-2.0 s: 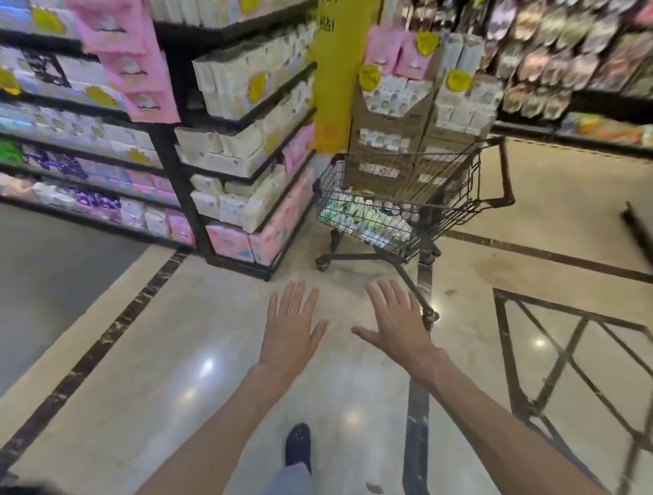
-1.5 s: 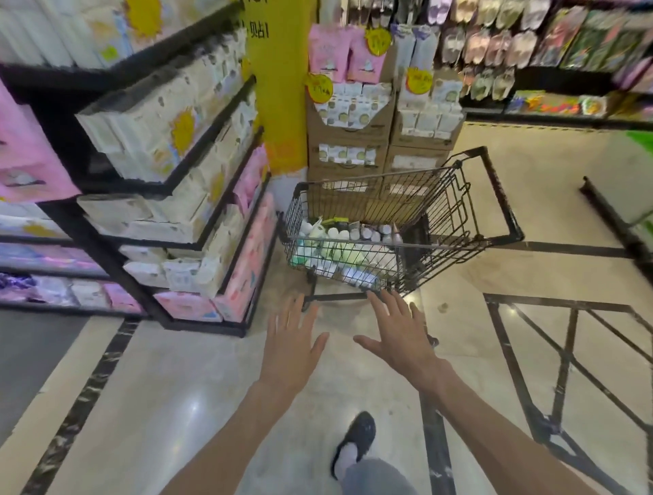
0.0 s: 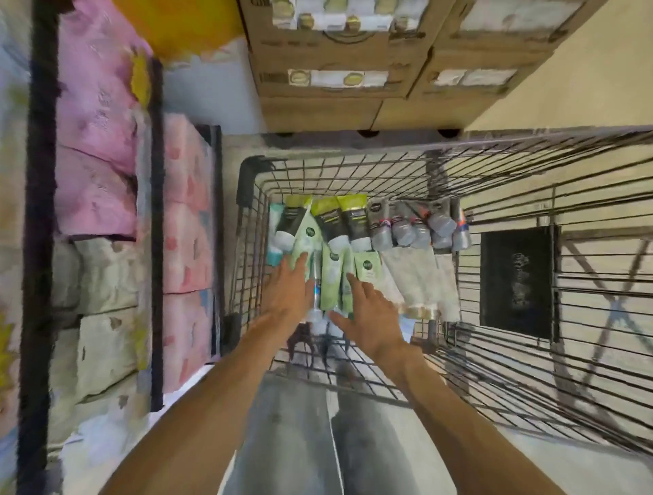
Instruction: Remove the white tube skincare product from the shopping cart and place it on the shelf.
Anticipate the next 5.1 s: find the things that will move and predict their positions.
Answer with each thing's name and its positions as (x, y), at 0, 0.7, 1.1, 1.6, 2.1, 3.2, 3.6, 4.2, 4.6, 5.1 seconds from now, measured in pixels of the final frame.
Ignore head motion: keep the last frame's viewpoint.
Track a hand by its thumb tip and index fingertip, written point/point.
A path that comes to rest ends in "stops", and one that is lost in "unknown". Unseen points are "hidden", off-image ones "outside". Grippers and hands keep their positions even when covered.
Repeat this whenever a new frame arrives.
light green cleanser tube: (305, 243) (294, 263) (284, 266) (294, 272) (276, 289) outside outside hidden hidden hidden
light green cleanser tube: (332, 276) (332, 269) (330, 265) (360, 287) (365, 283) outside outside hidden hidden hidden
left hand: (313, 277)/(302, 250) (294, 298)/(278, 261) (290, 300)/(270, 265) (300, 313)/(279, 279) (314, 349)/(265, 304) outside outside unknown
right hand: (330, 309)/(353, 272) (320, 290)/(344, 269) (318, 278)/(337, 277) (347, 302)/(363, 300) (365, 321)/(380, 295) outside outside unknown

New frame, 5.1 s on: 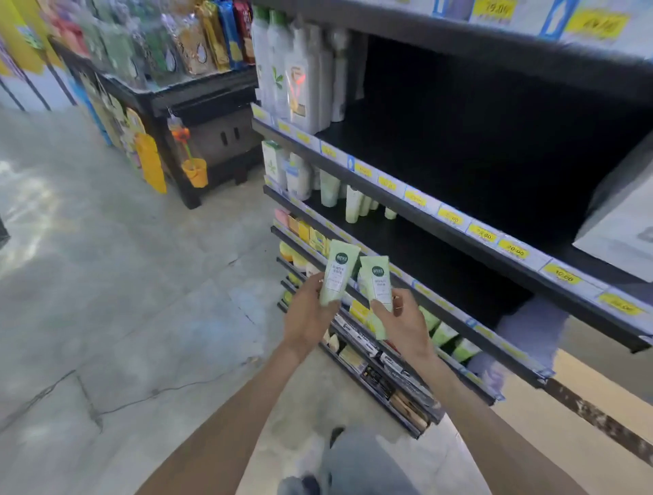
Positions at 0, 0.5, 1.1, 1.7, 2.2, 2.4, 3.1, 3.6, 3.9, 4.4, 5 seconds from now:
light green cleanser tube: (338, 272) (344, 233) (346, 222) (343, 222) (342, 222) (342, 222) (374, 219) (376, 211) (378, 210) (380, 209) (374, 215)
light green cleanser tube: (379, 291) (379, 247) (380, 228) (384, 208) (383, 206) (370, 205) (370, 205) hidden hidden hidden hidden
left hand: (337, 301)/(327, 274) (338, 254)/(335, 232) (339, 242)/(338, 221) (339, 243)/(336, 222) (339, 244)/(336, 222) (339, 243)/(338, 220) (331, 233)/(335, 222) (329, 232)/(335, 223) (328, 232)/(334, 223) (328, 233)/(334, 222) (331, 248)/(340, 228)
right hand: (372, 300)/(383, 295) (373, 254)/(385, 255) (380, 228)/(385, 234) (378, 209)/(395, 208) (374, 212)/(396, 207) (375, 213)/(380, 213) (376, 216)/(381, 211) (371, 215)/(384, 209) (369, 224)/(382, 217) (370, 225)/(385, 219) (357, 263)/(391, 236)

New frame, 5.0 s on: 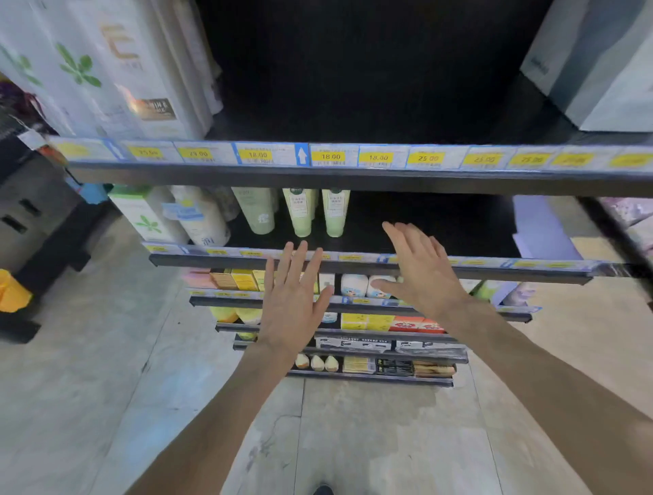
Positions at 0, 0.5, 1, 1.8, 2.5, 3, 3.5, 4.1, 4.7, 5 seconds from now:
left hand: (329, 281)/(316, 249) (533, 383)/(511, 329) outside outside outside outside outside outside outside outside
right hand: (370, 279)/(388, 222) (563, 400)/(607, 329) outside outside outside outside outside outside outside outside

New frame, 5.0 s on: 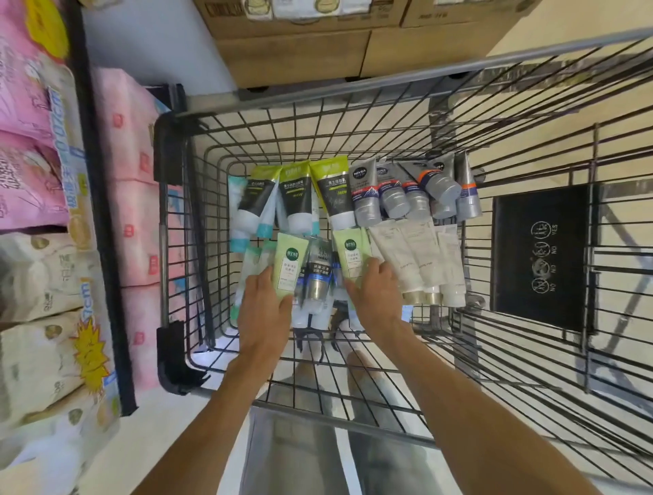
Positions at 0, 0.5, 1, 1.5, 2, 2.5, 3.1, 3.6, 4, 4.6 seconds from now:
light green cleanser tube: (289, 263) (276, 265) (241, 303) outside outside outside outside outside outside outside
light green cleanser tube: (352, 255) (349, 277) (347, 295) outside outside outside hidden hidden hidden hidden
left hand: (288, 296)/(273, 266) (283, 298)/(264, 268) (251, 369)/(211, 322) outside outside outside outside outside outside outside
right hand: (344, 280)/(372, 268) (343, 294)/(356, 287) (339, 338)/(355, 304) outside/(259, 479) outside outside outside outside outside outside

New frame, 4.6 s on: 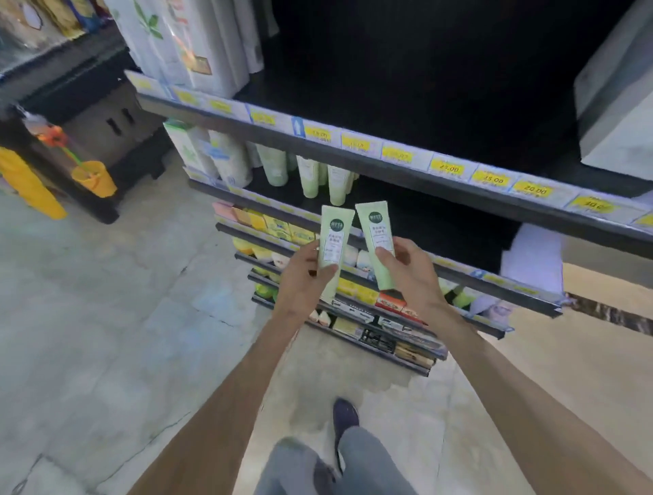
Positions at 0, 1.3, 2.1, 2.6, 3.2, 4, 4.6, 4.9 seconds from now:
light green cleanser tube: (334, 247) (341, 219) (340, 219) (358, 207) (371, 180) (381, 172) (382, 169) (377, 182)
light green cleanser tube: (379, 241) (369, 176) (343, 188) (343, 188) hidden hidden hidden hidden
left hand: (335, 266)/(326, 247) (340, 239)/(335, 213) (340, 238)/(335, 213) (333, 230)/(334, 211) (320, 230)/(324, 215) stops
right hand: (377, 247)/(383, 237) (379, 170)/(396, 160) (375, 200)/(374, 196) (362, 211)/(366, 199) (369, 196)/(379, 181) (370, 196)/(385, 186) (370, 191)/(386, 183) (368, 207)/(394, 186)

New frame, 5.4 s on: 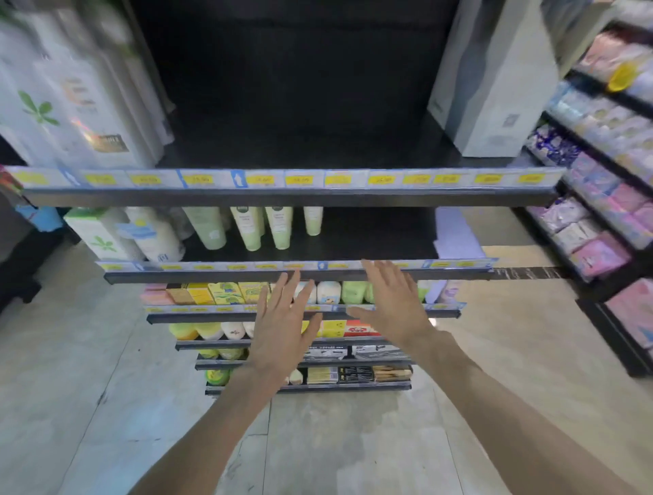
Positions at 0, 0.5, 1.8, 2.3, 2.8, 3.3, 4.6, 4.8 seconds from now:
left hand: (319, 310)/(310, 279) (542, 435)/(508, 376) outside outside outside outside outside outside
right hand: (347, 305)/(365, 258) (556, 445)/(584, 383) outside outside outside outside outside outside

